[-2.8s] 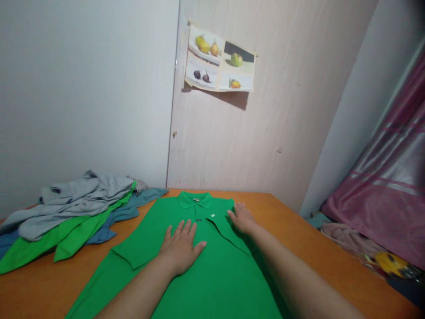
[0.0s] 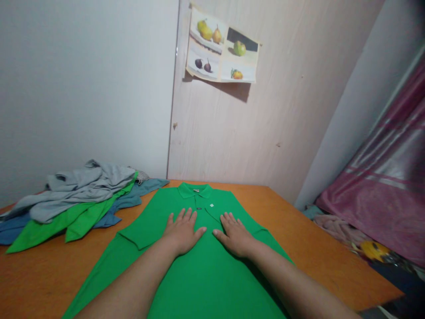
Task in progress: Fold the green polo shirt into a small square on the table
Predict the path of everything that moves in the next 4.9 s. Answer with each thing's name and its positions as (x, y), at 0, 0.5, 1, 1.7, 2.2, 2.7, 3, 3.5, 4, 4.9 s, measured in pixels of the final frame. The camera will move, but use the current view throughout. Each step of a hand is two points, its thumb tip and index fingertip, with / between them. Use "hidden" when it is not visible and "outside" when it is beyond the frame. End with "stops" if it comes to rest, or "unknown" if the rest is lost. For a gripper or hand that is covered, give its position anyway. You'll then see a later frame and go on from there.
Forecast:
right hand: (214, 230)/(221, 215) (231, 235)/(238, 220) (234, 240)/(239, 221) (235, 236)/(237, 226) (252, 223)/(244, 228) (240, 231)/(241, 240) (240, 231)/(241, 238) (241, 230)/(241, 238) (250, 226)/(247, 230) (246, 230)/(248, 230)

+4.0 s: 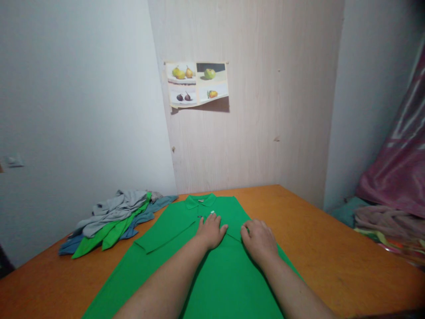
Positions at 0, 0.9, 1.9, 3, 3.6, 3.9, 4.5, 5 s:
green polo shirt: (212, 262) (212, 262) (212, 262) (223, 261) (186, 252) (200, 271) stops
left hand: (228, 226)/(221, 219) (243, 222)/(243, 216) (243, 207)/(238, 203) (251, 218)/(249, 217) (254, 230)/(250, 223) (230, 238)/(226, 227) (174, 242)/(170, 230) (181, 239)/(175, 228)
right hand: (244, 228)/(245, 232) (244, 232)/(248, 232) (245, 233)/(247, 234) (273, 214)/(272, 209) (255, 220)/(253, 219) (248, 233)/(248, 226) (248, 235)/(249, 228) (255, 231)/(255, 226)

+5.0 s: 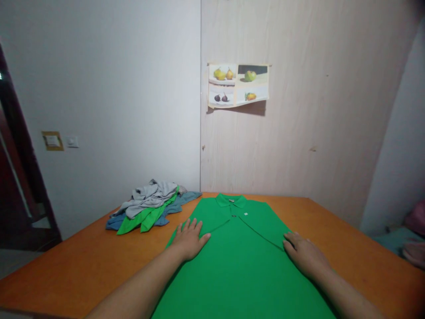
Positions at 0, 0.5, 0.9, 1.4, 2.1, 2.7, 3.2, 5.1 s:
green polo shirt: (234, 261) (234, 261) (234, 261) (234, 261) (234, 261) (234, 261) (249, 293) (264, 288)
right hand: (285, 243)/(283, 237) (284, 246)/(286, 238) (279, 272)/(279, 252) (276, 262)/(278, 246) (294, 304)/(287, 284) outside outside unknown

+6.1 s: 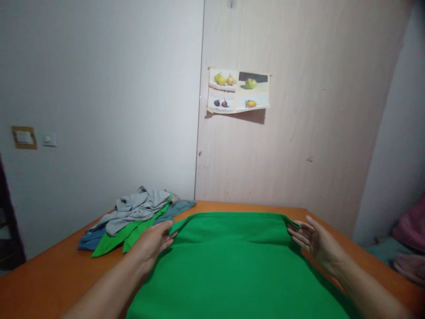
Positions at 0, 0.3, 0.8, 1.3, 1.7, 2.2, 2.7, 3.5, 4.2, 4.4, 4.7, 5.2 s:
green polo shirt: (236, 268) (235, 260) stops
left hand: (175, 222)/(175, 220) (175, 217)/(174, 214) (182, 218)/(182, 221) (178, 205)/(180, 206) (184, 210)/(183, 213) (186, 204)/(187, 209) (220, 216)/(221, 213) (232, 229)/(222, 220) (232, 230)/(222, 219) unknown
right hand: (304, 221)/(299, 223) (301, 218)/(298, 221) (293, 222)/(291, 225) (292, 214)/(291, 215) (284, 219)/(282, 220) (283, 215)/(281, 217) (249, 211)/(245, 211) (234, 226)/(238, 218) (262, 225)/(268, 221) (265, 225)/(271, 221) (265, 225)/(272, 221) (253, 224)/(258, 217)

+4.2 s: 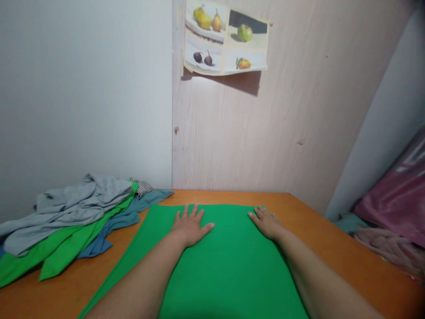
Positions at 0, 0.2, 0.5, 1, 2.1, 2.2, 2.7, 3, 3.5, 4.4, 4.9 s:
right hand: (248, 214)/(254, 209) (251, 214)/(257, 209) (251, 214)/(258, 209) (239, 214)/(244, 206) (262, 235)/(268, 224) stops

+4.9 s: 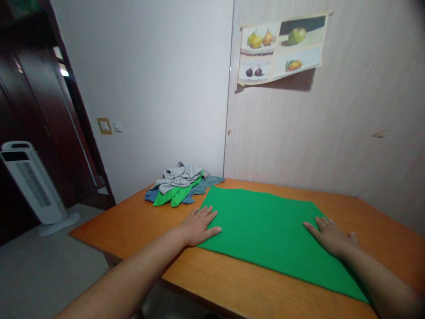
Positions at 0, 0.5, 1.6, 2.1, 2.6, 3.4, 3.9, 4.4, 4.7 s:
green polo shirt: (259, 227) (259, 227) (259, 227) (259, 227) (259, 227) (252, 224) (239, 213) (262, 236) (286, 221)
left hand: (220, 231)/(218, 214) (245, 235)/(242, 217) (241, 237)/(239, 217) unknown
right hand: (306, 225)/(315, 219) (306, 224)/(315, 219) (274, 237)/(282, 224) (317, 246)/(330, 236) (365, 257)/(361, 258) (378, 269)/(386, 273) (355, 255)/(344, 252) unknown

